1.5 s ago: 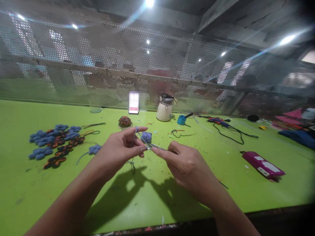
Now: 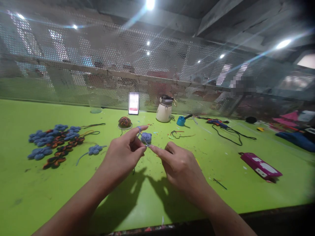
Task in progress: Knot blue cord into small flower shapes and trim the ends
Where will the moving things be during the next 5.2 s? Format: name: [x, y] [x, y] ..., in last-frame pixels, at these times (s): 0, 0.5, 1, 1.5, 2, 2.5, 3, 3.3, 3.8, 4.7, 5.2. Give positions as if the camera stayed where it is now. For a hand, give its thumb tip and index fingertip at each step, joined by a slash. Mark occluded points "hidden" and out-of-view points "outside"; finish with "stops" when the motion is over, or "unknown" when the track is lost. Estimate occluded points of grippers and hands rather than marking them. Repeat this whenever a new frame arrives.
green-handled crochet hook: [152, 147] [152, 146] [156, 153] [152, 149] [153, 146] [156, 142] [158, 143] [158, 142] [159, 143] [161, 145] [155, 150]
blue cord being worked into a flower: [145, 145] [146, 144] [149, 144] [142, 142] [143, 142] [146, 140] [150, 142] [148, 142] [152, 144] [149, 141] [149, 149]
left hand: [147, 146]/[147, 127] [146, 145]/[150, 125] [151, 143]/[143, 123] [145, 143]/[145, 125] [146, 145]/[149, 136] [147, 145]/[146, 136] [149, 146]/[143, 129] [150, 145]/[136, 119] [154, 150]/[142, 127] [137, 134]/[130, 145] [151, 155]/[155, 142]
right hand: [164, 156]/[150, 146] [156, 152]/[148, 145] [153, 147]/[149, 141] [160, 153]/[147, 145] [158, 151]/[149, 141] [157, 147]/[151, 136] [157, 144]/[151, 135] [157, 145]/[152, 136] [157, 144]/[153, 139] [159, 144]/[161, 146] [152, 151]/[150, 152]

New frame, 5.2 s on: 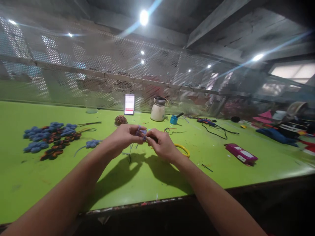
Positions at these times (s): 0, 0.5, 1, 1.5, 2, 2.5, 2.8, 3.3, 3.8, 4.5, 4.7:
green-handled crochet hook: [149, 138] [153, 140] [150, 136] [151, 136] [152, 137] [150, 136] [152, 139] [154, 130] [158, 129] [153, 133] [153, 134]
blue cord being worked into a flower: [144, 137] [145, 136] [143, 136] [144, 135] [145, 135] [143, 135] [145, 135] [146, 132] stops
left hand: [146, 141]/[149, 131] [147, 137]/[142, 119] [144, 138]/[140, 120] [147, 137]/[138, 119] [147, 137]/[141, 121] [146, 140]/[141, 120] [148, 137]/[145, 119] [146, 134]/[144, 117] [145, 133]/[144, 116] [145, 132]/[146, 122] [146, 132]/[146, 121]
right hand: [146, 138]/[145, 140] [147, 136]/[147, 134] [149, 138]/[143, 133] [148, 135]/[144, 133] [149, 135]/[145, 133] [149, 138]/[143, 134] [147, 136]/[146, 135] [152, 132]/[148, 130] [156, 131]/[153, 132] [152, 131]/[150, 134] [150, 131]/[150, 136]

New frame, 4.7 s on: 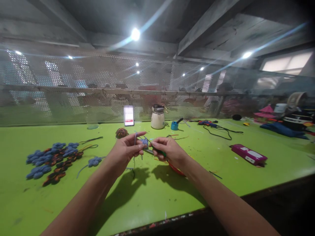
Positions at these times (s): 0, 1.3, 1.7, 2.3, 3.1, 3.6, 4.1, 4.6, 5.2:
green-handled crochet hook: [154, 146] [154, 146] [152, 144] [150, 146] [149, 150] [149, 150] [149, 150] [153, 154] [149, 144]
left hand: [147, 146]/[146, 133] [145, 149]/[148, 133] [143, 148]/[146, 136] [144, 151]/[150, 140] [145, 154]/[152, 145] [141, 151]/[149, 150] [142, 148]/[147, 146] [148, 146]/[148, 140] [139, 144]/[142, 134]
right hand: [151, 143]/[152, 147] [150, 145]/[145, 138] [151, 146]/[144, 140] [156, 151]/[146, 149] [156, 152]/[145, 151] [157, 153]/[145, 151] [153, 152]/[143, 148] [147, 147]/[144, 144] [153, 147]/[143, 140]

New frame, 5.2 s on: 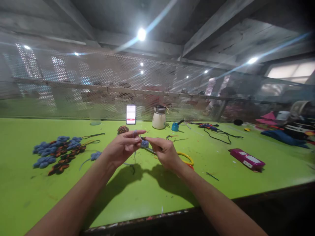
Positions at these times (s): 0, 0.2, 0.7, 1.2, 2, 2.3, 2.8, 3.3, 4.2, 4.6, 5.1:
green-handled crochet hook: [150, 142] [147, 140] [150, 142] [153, 143] [153, 143] [150, 142] [147, 146] [150, 145] [153, 144] [149, 151] [151, 151]
blue cord being worked into a flower: [142, 140] [139, 139] [140, 141] [142, 143] [141, 142] [141, 143] [140, 144] [143, 144] [145, 145] [143, 152] [145, 153]
left hand: [140, 141]/[144, 132] [137, 141]/[139, 136] [139, 143]/[142, 135] [143, 145]/[147, 137] [137, 141]/[136, 140] [137, 143]/[139, 141] [143, 144]/[140, 129] [146, 147]/[135, 121] [145, 147]/[139, 126] [138, 141]/[138, 140] [134, 137]/[140, 135]
right hand: [153, 145]/[144, 138] [155, 145]/[144, 139] [151, 146]/[145, 140] [151, 143]/[147, 136] [151, 143]/[146, 138] [152, 146]/[145, 141] [152, 149]/[142, 145] [150, 147]/[144, 143] [151, 146]/[145, 141] [153, 154]/[146, 150] [154, 154]/[146, 152]

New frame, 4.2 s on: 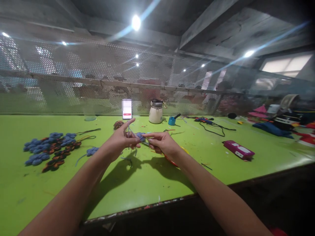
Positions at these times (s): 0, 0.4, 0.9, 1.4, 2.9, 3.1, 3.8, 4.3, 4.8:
green-handled crochet hook: [149, 138] [146, 145] [147, 145] [149, 143] [149, 139] [148, 142] [152, 138] [152, 133] [153, 133]
blue cord being worked into a flower: [141, 139] [140, 146] [142, 147] [143, 142] [142, 139] [141, 140] [145, 135] [143, 132] [141, 134]
left hand: [142, 141]/[135, 120] [135, 136]/[134, 135] [130, 132]/[136, 130] [145, 145]/[141, 126] [143, 141]/[134, 126] [142, 143]/[135, 126] [146, 136]/[136, 119] [142, 134]/[136, 117] [140, 134]/[134, 118]
right hand: [147, 140]/[142, 135] [149, 148]/[142, 144] [151, 148]/[143, 146] [150, 144]/[143, 142] [146, 139]/[141, 135] [145, 141]/[141, 136] [149, 135]/[145, 131] [152, 135]/[148, 133] [153, 135]/[149, 135]

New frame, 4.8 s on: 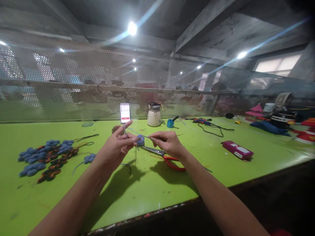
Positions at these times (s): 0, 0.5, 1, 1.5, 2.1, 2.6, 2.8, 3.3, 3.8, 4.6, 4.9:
green-handled crochet hook: [151, 138] [149, 142] [147, 143] [149, 141] [154, 150] [151, 144] [150, 143] [149, 143] [147, 142] stops
blue cord being worked into a flower: [139, 138] [140, 139] [142, 142] [141, 140] [141, 144] [142, 140] [142, 140] [140, 141] stops
left hand: [138, 139]/[132, 122] [140, 141]/[136, 125] [144, 145]/[137, 127] [142, 141]/[133, 126] [143, 148]/[139, 125] [143, 142]/[137, 129] [141, 142]/[137, 130] [140, 142]/[137, 130] [141, 142]/[137, 130] [139, 142]/[141, 131] [139, 142]/[141, 130]
right hand: [151, 140]/[147, 140] [149, 140]/[146, 142] [146, 141]/[142, 135] [147, 141]/[143, 135] [146, 146]/[141, 142] [147, 140]/[144, 135] [147, 141]/[143, 135] [146, 142]/[142, 137] [151, 145]/[141, 142] [149, 149]/[140, 145] [152, 148]/[140, 143]

